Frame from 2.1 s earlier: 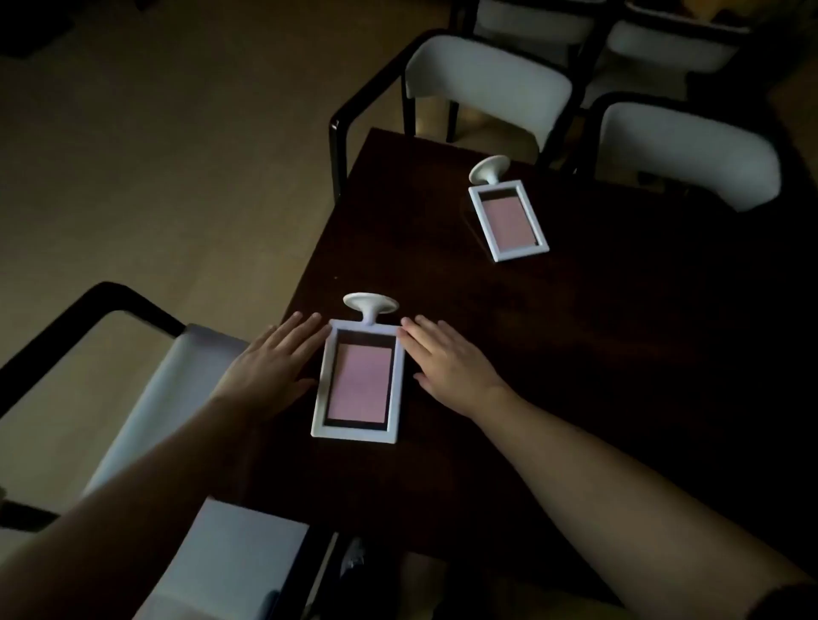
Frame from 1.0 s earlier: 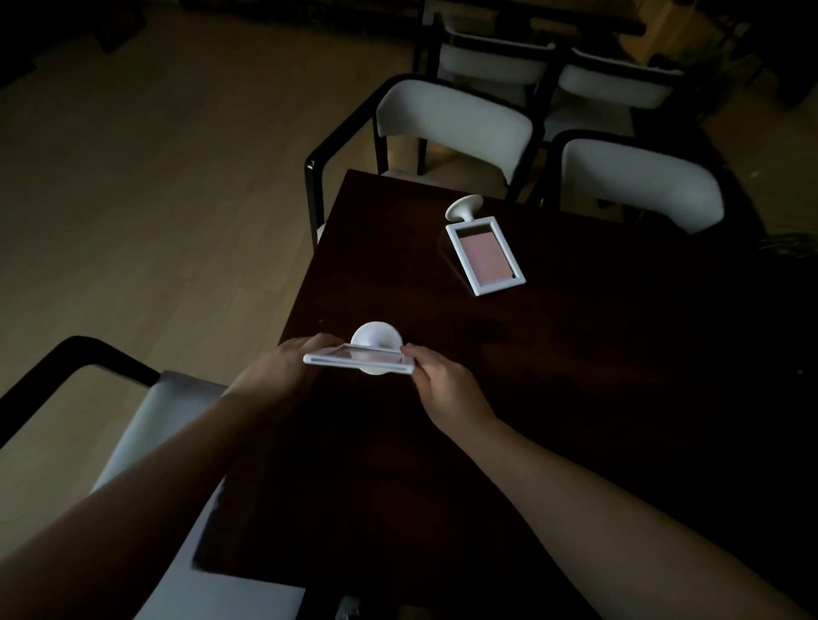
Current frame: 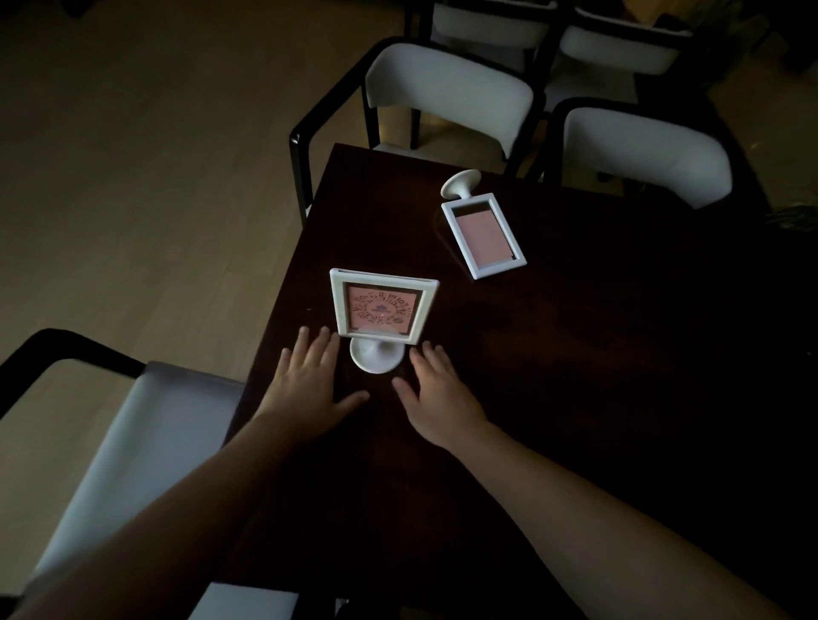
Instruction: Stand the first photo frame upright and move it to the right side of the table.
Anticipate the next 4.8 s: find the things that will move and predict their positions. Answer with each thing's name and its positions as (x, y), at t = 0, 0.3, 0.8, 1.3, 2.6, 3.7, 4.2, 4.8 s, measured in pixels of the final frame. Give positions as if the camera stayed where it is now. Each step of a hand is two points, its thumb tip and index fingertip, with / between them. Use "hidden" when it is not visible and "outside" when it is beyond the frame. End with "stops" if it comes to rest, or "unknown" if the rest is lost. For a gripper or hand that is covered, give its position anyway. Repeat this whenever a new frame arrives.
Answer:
white pedestal photo frame with pink card: (382, 311) (383, 311) (393, 309) (457, 329) (637, 359) (781, 352) (815, 349) (815, 354)
left hand: (369, 394)/(337, 334) (367, 399)/(360, 350) (365, 395)/(363, 349) (435, 414)/(434, 365) (642, 444)/(645, 400) (816, 425)/(813, 389) outside outside
right hand: (396, 379)/(412, 346) (384, 394)/(390, 354) (380, 397)/(388, 355) (447, 411)/(456, 371) (648, 440)/(657, 402) (814, 424)/outside outside outside

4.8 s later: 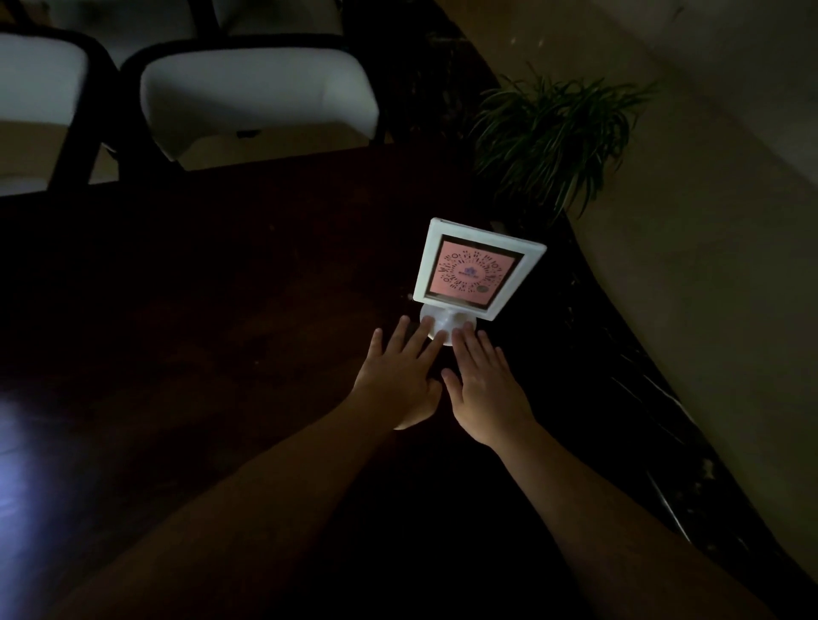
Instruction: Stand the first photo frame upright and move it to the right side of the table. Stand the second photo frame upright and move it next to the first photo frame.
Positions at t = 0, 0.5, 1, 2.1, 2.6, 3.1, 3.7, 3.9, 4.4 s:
white pedestal photo frame with pink card: (470, 274) (476, 284) (485, 290) stops
left hand: (440, 376)/(443, 328) (428, 390)/(435, 336) (268, 419)/(246, 343) outside outside outside outside outside outside
right hand: (446, 371)/(459, 330) (448, 382)/(463, 336) (330, 406)/(341, 349) outside outside outside outside outside outside

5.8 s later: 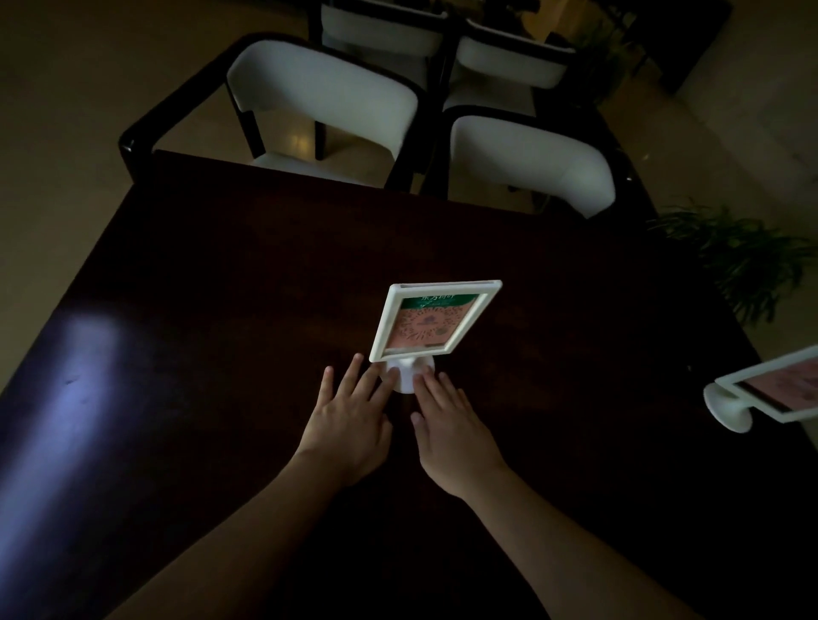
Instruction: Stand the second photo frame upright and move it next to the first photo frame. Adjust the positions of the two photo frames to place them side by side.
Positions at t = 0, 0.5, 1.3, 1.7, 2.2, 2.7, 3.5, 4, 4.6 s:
white pedestal photo frame with pink card: (786, 386) (786, 386) (786, 386) (786, 386) (786, 386) (786, 386) outside outside outside
white pedestal photo frame with pink and green card: (431, 322) (531, 357) (664, 366) (692, 366) (706, 370) (737, 372) outside (761, 374) (754, 372)
left hand: (391, 415)/(394, 362) (503, 446)/(503, 394) (644, 451)/(639, 402) (688, 452)/(669, 404) (702, 457)/(685, 409) (676, 456)/(644, 401) outside outside/(817, 320) (790, 366)/(801, 329)
right hand: (419, 412)/(422, 372) (526, 441)/(523, 400) (656, 440)/(651, 406) (687, 436)/(680, 403) (706, 439)/(698, 407) (764, 455)/(757, 419) outside outside outside

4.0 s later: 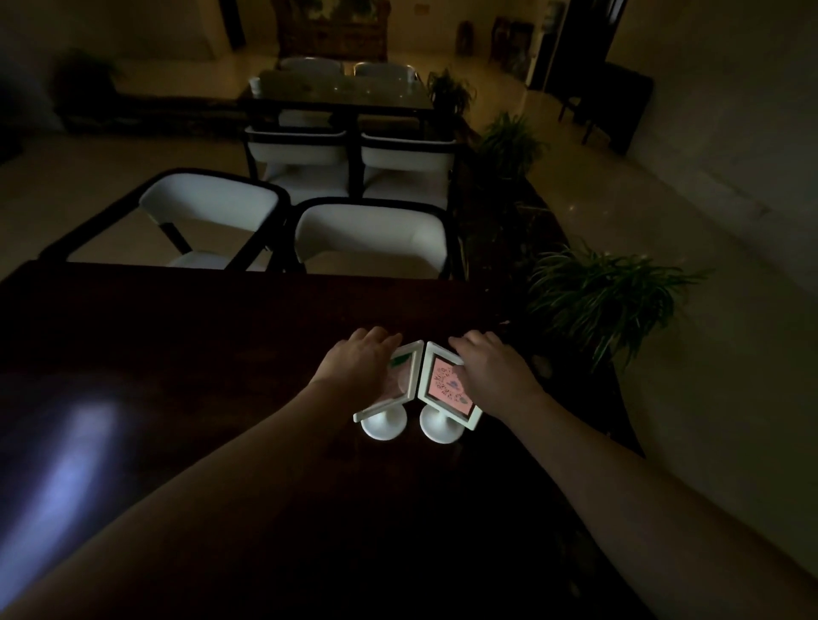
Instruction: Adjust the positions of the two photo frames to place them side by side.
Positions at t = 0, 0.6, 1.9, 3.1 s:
left hand: (394, 377)/(398, 330) (380, 369)/(400, 339) (368, 369)/(396, 347) (367, 369)/(393, 346)
right hand: (456, 364)/(453, 338) (466, 366)/(455, 353) (459, 362)/(447, 360) (458, 366)/(444, 359)

